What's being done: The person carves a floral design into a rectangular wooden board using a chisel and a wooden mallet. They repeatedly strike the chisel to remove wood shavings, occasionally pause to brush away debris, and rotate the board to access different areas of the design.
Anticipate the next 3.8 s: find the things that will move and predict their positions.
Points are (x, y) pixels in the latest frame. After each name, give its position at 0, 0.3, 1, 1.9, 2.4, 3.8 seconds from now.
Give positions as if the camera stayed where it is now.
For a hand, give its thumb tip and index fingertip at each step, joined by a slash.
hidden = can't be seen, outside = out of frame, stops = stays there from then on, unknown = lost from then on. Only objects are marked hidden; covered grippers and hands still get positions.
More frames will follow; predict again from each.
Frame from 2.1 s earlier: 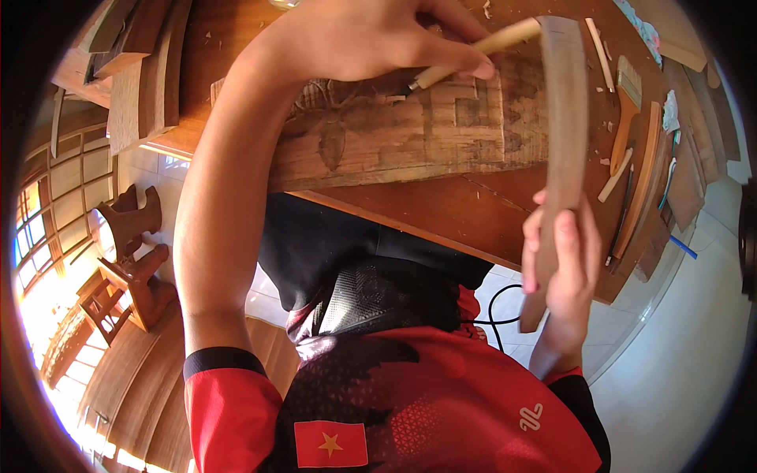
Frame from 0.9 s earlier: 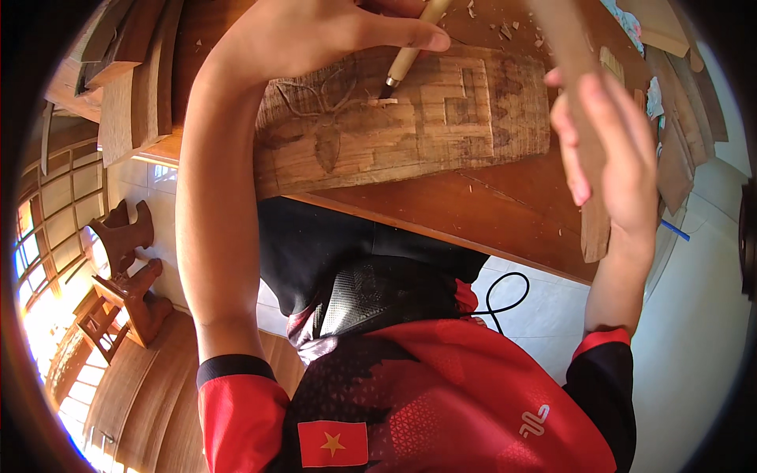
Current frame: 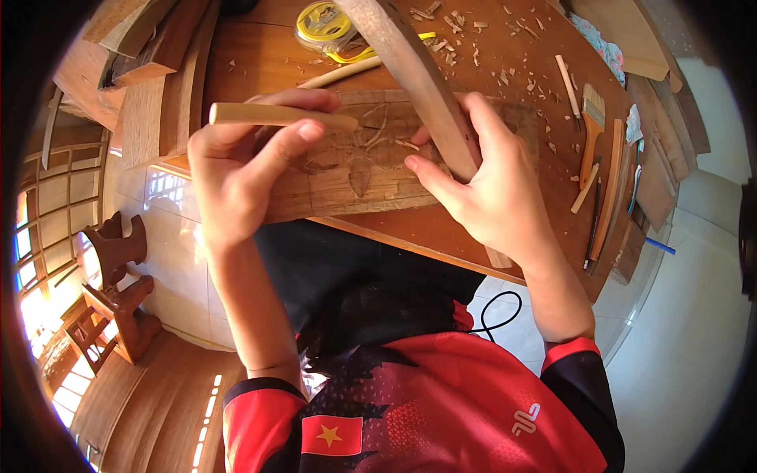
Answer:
wood-handled carving chisel: (290, 117) (303, 127) (308, 126) (301, 124) (316, 139) (437, 70)
long dark wooden mallet stick: (435, 106) (418, 88) (562, 48) (396, 83) (365, 86) (544, 123)
carved rectangular wooden board: (390, 151) (390, 151) (390, 151) (403, 154) (404, 154) (405, 148)
left hand: (313, 126)/(318, 108) (328, 138)/(331, 124) (338, 142)/(342, 126) (316, 128)/(322, 110) (332, 145)/(337, 124) (437, 85)/(435, 73)
right hand: (416, 159)/(440, 118) (410, 150)/(434, 114) (510, 36)/(525, 19) (406, 149)/(429, 102) (412, 159)/(421, 117) (529, 152)/(532, 133)

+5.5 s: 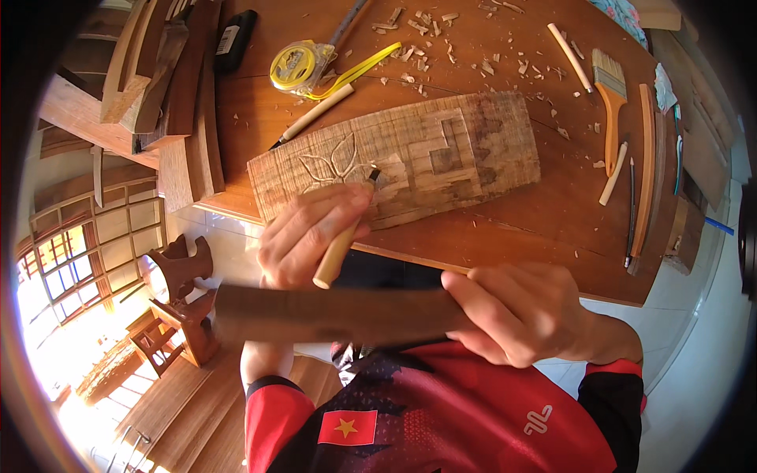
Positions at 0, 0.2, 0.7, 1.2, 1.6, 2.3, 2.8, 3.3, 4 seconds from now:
wood-handled carving chisel: (348, 229) (369, 220) (326, 227) (325, 210) (337, 213) (342, 225) (344, 226) (350, 231) (328, 216)
long dark wooden mallet stick: (361, 316) (369, 298) (375, 330) (362, 349) (333, 353) (343, 301) (342, 306) (351, 334) (346, 341)
left hand: (365, 221)/(367, 193) (369, 237)/(379, 218) (344, 219)/(338, 203) (342, 201)/(345, 185) (362, 200)/(366, 189) (368, 215)/(376, 199) (357, 230)/(362, 216) (357, 221)/(349, 208) (345, 205)/(348, 193)
right hand: (448, 319)/(450, 273) (445, 321)/(447, 276) (453, 336)/(445, 294) (441, 342)/(433, 302) (433, 333)/(434, 292) (440, 304)/(446, 269) (425, 313)/(425, 269) (418, 334)/(420, 292) (424, 339)/(426, 297)

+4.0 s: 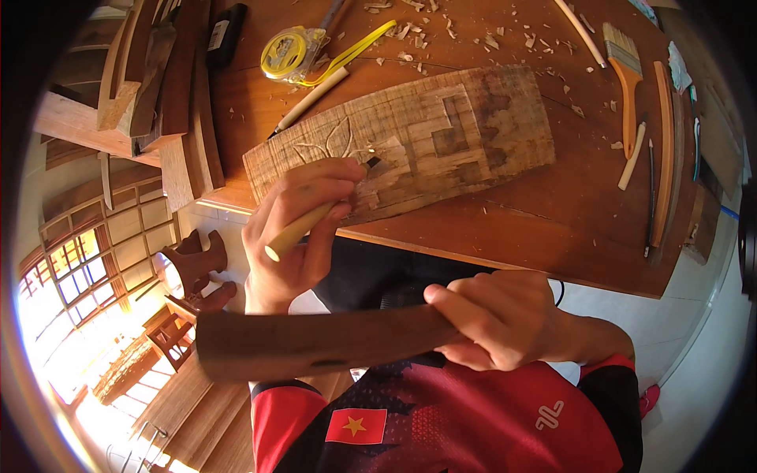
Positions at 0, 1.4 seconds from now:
long dark wooden mallet stick: (347, 339) (341, 302)
left hand: (342, 195)/(342, 183) (332, 212)/(328, 191)
right hand: (431, 335)/(431, 292) (415, 323)/(413, 279)

